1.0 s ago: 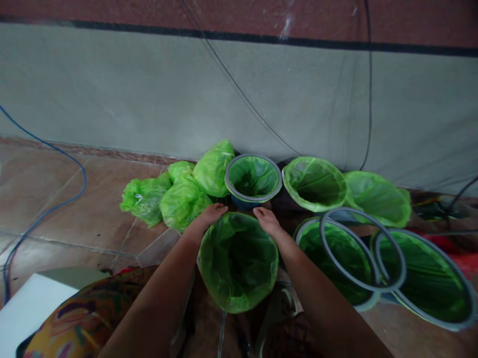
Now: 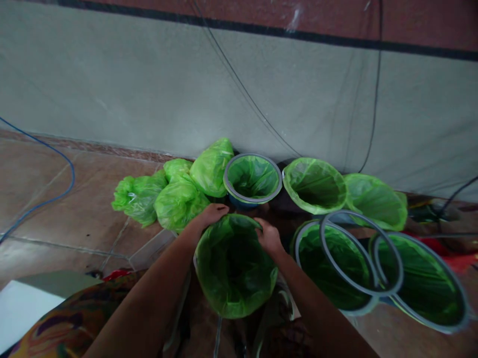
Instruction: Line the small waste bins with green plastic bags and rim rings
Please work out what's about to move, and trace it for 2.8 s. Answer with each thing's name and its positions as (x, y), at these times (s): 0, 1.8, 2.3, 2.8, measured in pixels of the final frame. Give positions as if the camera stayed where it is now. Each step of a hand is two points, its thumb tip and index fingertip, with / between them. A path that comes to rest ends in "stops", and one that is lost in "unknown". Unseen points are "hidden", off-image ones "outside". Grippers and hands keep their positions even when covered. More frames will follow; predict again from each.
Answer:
grey plastic rim ring: (361, 253) hidden (247, 257) (238, 250)

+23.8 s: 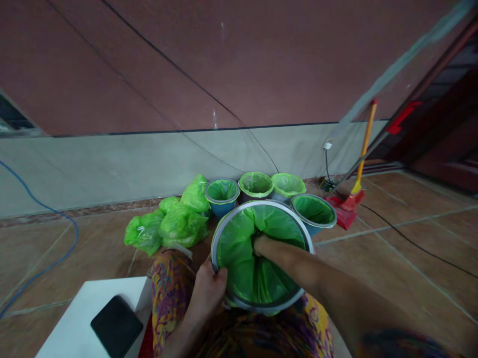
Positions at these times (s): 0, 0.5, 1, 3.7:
small waste bin: (261, 259) (259, 253) (245, 242) (229, 226)
green plastic bin liner: (260, 255) (259, 248) (245, 237) (229, 223)
grey plastic rim ring: (261, 256) (259, 250) (245, 239) (228, 223)
left hand: (223, 269)/(228, 268) (224, 267)/(226, 269) (218, 257)/(220, 256) (229, 246)/(229, 244)

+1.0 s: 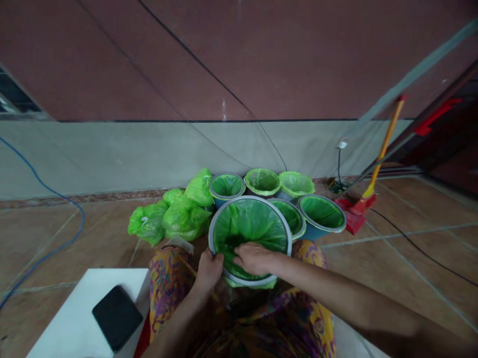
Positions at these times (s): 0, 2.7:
small waste bin: (250, 244) (233, 224)
green plastic bin liner: (250, 238) (232, 221)
grey plastic rim ring: (250, 241) (232, 220)
left hand: (221, 257)/(223, 256) (231, 244)/(231, 242)
right hand: (233, 263)/(236, 262) (251, 229)/(243, 235)

